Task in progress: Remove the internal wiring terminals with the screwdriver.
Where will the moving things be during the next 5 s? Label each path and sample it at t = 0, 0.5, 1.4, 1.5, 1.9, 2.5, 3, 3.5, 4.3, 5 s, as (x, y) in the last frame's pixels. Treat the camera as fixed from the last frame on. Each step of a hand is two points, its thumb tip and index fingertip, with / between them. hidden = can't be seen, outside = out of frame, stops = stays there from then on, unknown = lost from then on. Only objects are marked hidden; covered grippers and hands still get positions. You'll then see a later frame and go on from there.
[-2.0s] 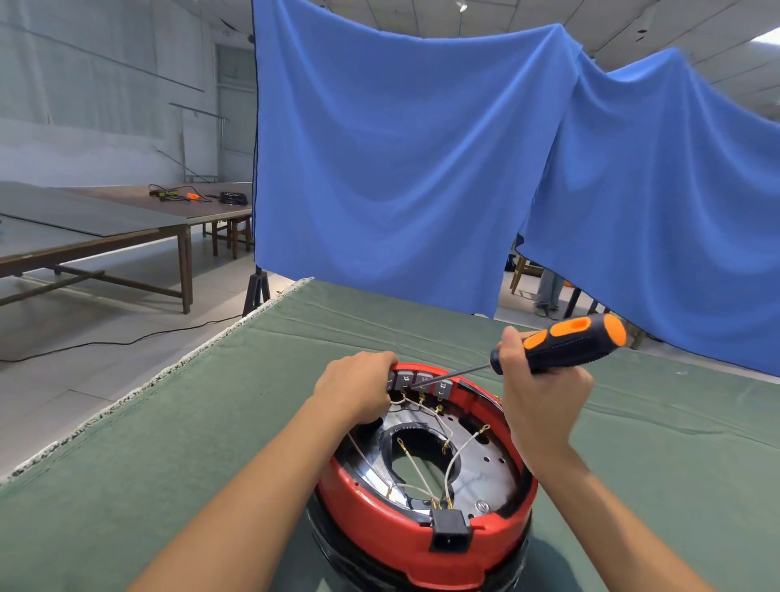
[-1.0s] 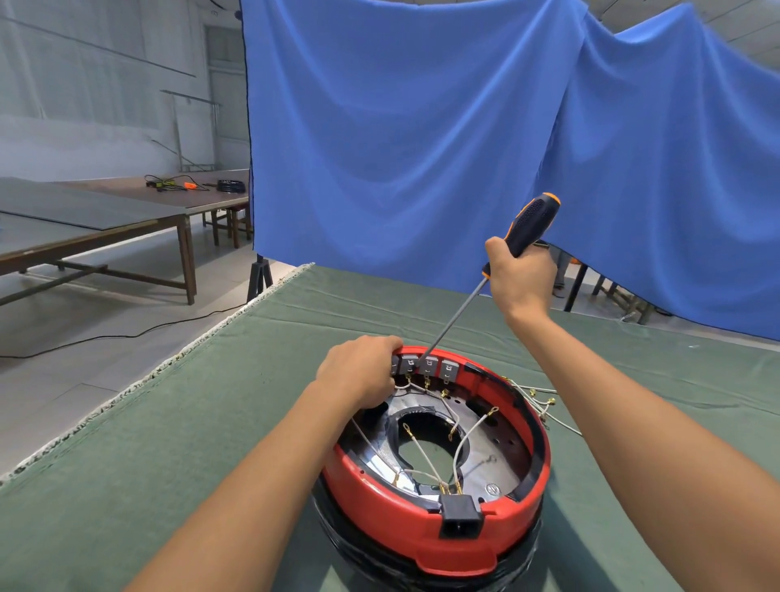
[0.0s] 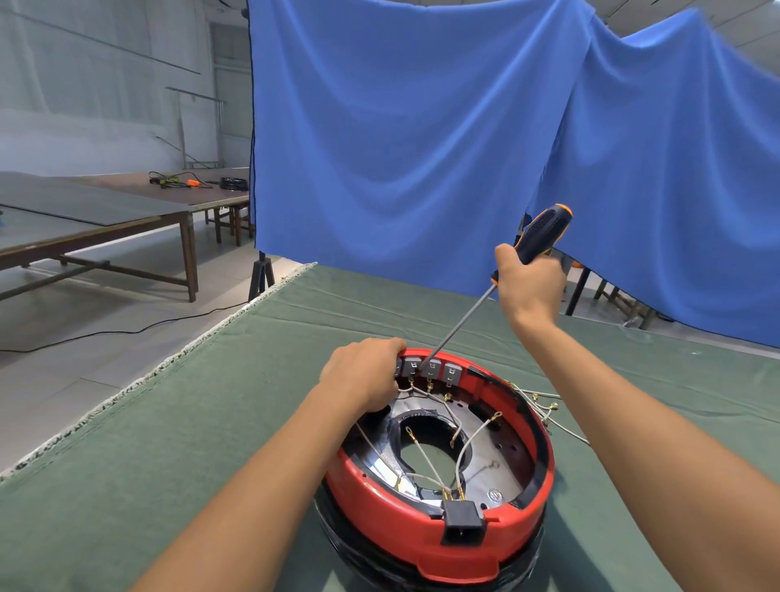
black and orange screwdriver: (500, 273) (498, 270) (508, 281) (503, 275) (505, 276) (526, 299) (532, 310) (515, 289) (473, 275) (534, 298)
left hand: (384, 370)/(400, 354) (386, 371)/(400, 354) (386, 372)/(400, 353) (387, 370)/(401, 354) (387, 370)/(403, 352) (385, 373)/(400, 353) (387, 373)/(401, 354) (385, 371)/(402, 352) (387, 370)/(408, 350) (375, 357)/(383, 349)
right hand: (504, 246)/(502, 266) (501, 245)/(500, 261) (510, 255)/(507, 277) (505, 251)/(502, 273) (510, 252)/(510, 270) (532, 273)/(528, 296) (546, 283)/(544, 301) (519, 261)/(520, 284) (471, 250)/(471, 270) (546, 263)/(543, 289)

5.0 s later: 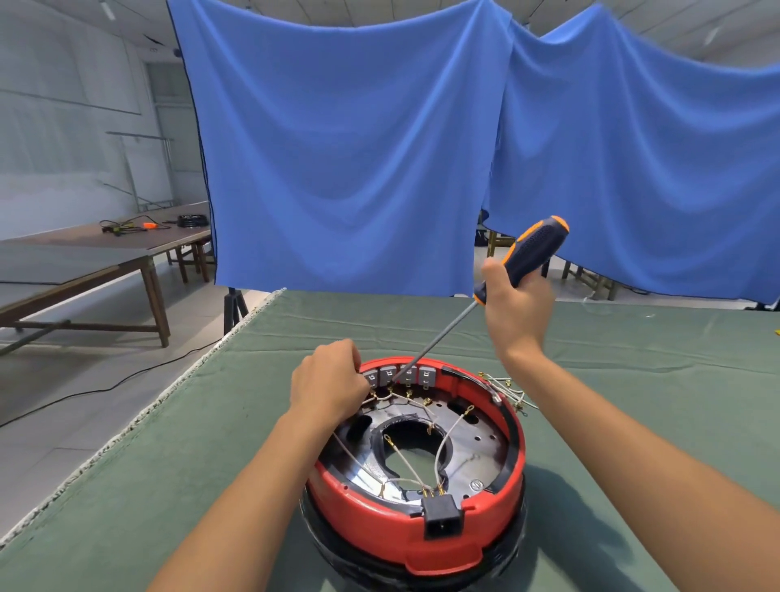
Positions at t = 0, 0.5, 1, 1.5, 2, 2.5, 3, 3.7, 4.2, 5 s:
black and orange screwdriver: (484, 293) (479, 315) (492, 325) (485, 325) (472, 292) (472, 291) (467, 295) (424, 305) (489, 299) (500, 336)
left hand: (349, 373)/(356, 364) (354, 372)/(371, 364) (370, 366)/(386, 353) (368, 366)/(386, 351) (365, 368)/(386, 353) (369, 367)/(387, 355) (367, 368)/(387, 357) (371, 365)/(388, 352) (366, 372)/(379, 356) (349, 411)/(328, 405)
right hand: (489, 259)/(490, 284) (489, 282)/(479, 304) (505, 292)/(488, 318) (494, 296)/(482, 322) (473, 265)/(474, 287) (476, 265)/(478, 282) (466, 264)/(475, 292) (423, 276)/(425, 297) (493, 268)/(495, 286) (507, 301)/(486, 313)

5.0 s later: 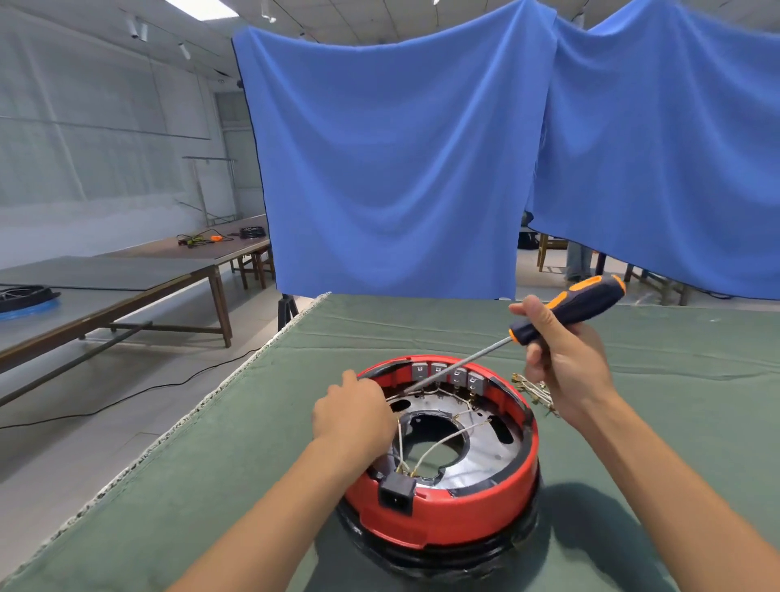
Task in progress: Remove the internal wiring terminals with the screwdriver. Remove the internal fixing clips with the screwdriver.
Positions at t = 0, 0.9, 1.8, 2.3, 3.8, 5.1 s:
black and orange screwdriver: (522, 333) (509, 343) (482, 358) (486, 367) (517, 397) (511, 409)
round red and black appliance housing: (439, 461) (433, 411) (435, 402) (443, 410) (441, 396) (437, 392)
left hand: (379, 402)/(361, 396) (417, 380)/(418, 380) (375, 382)/(351, 357) (377, 367)/(390, 350) (371, 356)/(383, 376) (372, 354)/(381, 377)
right hand: (526, 298)/(509, 312) (511, 350)/(503, 342) (486, 383)/(484, 363) (490, 385)/(484, 367) (514, 412)/(512, 402) (502, 417)/(526, 420)

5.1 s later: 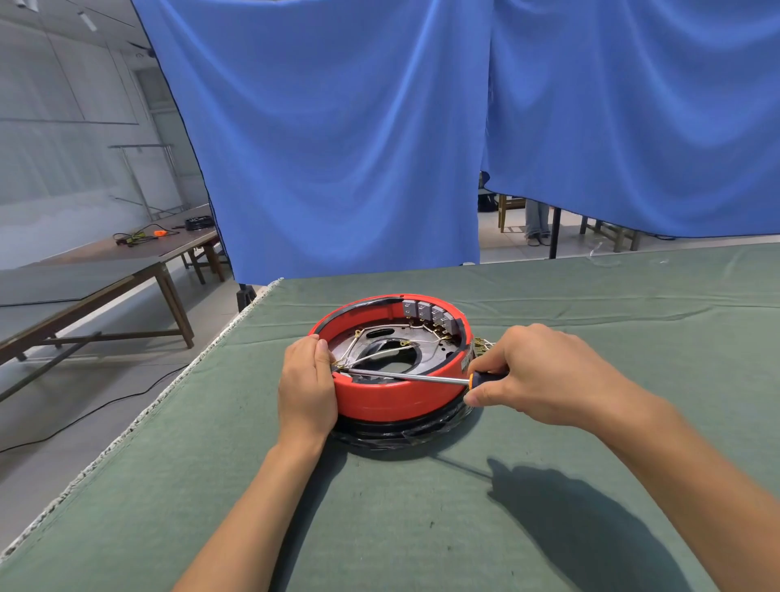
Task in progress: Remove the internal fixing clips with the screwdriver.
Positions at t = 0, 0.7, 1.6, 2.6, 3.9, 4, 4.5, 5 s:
black and orange screwdriver: (469, 382) (462, 388) (465, 371) (470, 373) (456, 389) (454, 390) (448, 383) (475, 370)
right hand: (460, 392)/(486, 391) (449, 394)/(488, 403) (458, 383)/(482, 382) (464, 387)/(480, 385) (445, 393)/(472, 391) (444, 396)/(475, 394) (439, 385)/(461, 379) (468, 378)/(491, 381)

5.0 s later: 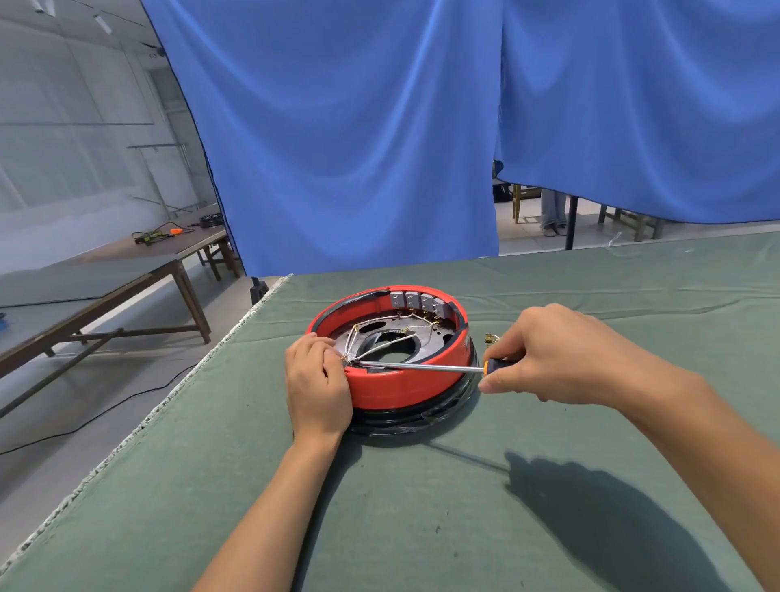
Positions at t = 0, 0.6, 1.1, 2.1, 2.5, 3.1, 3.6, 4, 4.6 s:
black and orange screwdriver: (483, 370) (480, 368) (477, 368) (471, 377) (468, 376) (470, 381) (464, 383) (437, 392) (462, 336)
round red and black appliance housing: (390, 360) (390, 360) (390, 359) (388, 360) (388, 360) (387, 361) (387, 359) (389, 362) (402, 370)
left hand: (323, 350)/(342, 363) (327, 355)/(339, 371) (327, 354)/(338, 371) (326, 354)/(337, 371) (325, 354)/(335, 371) (325, 354)/(336, 370) (327, 354)/(336, 369) (331, 356)/(340, 370) (357, 358)/(327, 356)
right hand: (476, 378)/(500, 381) (475, 379)/(497, 381) (469, 379)/(505, 385) (461, 381)/(504, 382) (459, 381)/(505, 381) (457, 386)/(505, 388) (452, 385)/(494, 381) (419, 395)/(452, 398) (446, 342)/(470, 356)

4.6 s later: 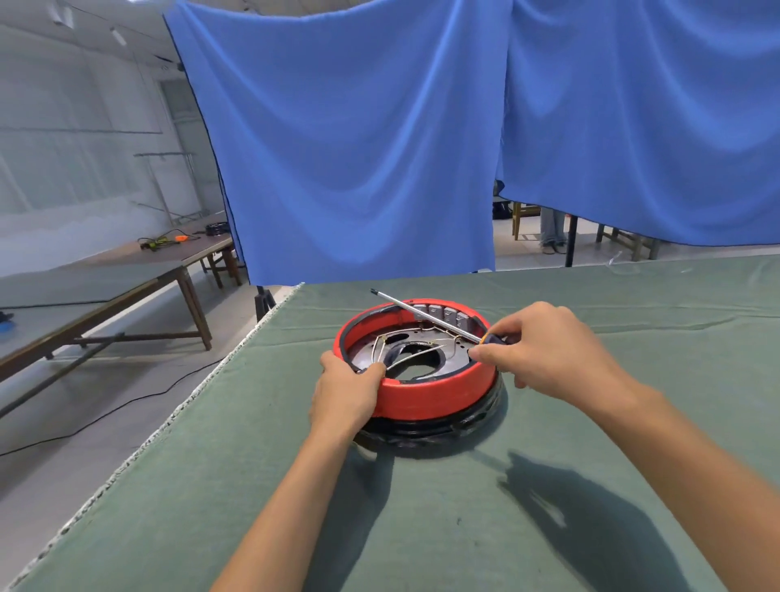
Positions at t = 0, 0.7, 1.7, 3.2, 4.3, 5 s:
black and orange screwdriver: (481, 342) (468, 350) (476, 351) (482, 356) (474, 374) (485, 332)
round red and black appliance housing: (419, 375) (424, 438) (373, 456) (376, 441) stops
left hand: (378, 362)/(347, 360) (331, 403)/(349, 387) (364, 350)/(375, 339) (363, 328)/(369, 337) (361, 327)/(369, 330) (361, 329)/(368, 329)
right hand: (467, 347)/(489, 360) (452, 359)/(473, 371) (465, 363)/(490, 370) (474, 365)/(505, 372) (455, 370)/(478, 374) (472, 335)/(488, 330)

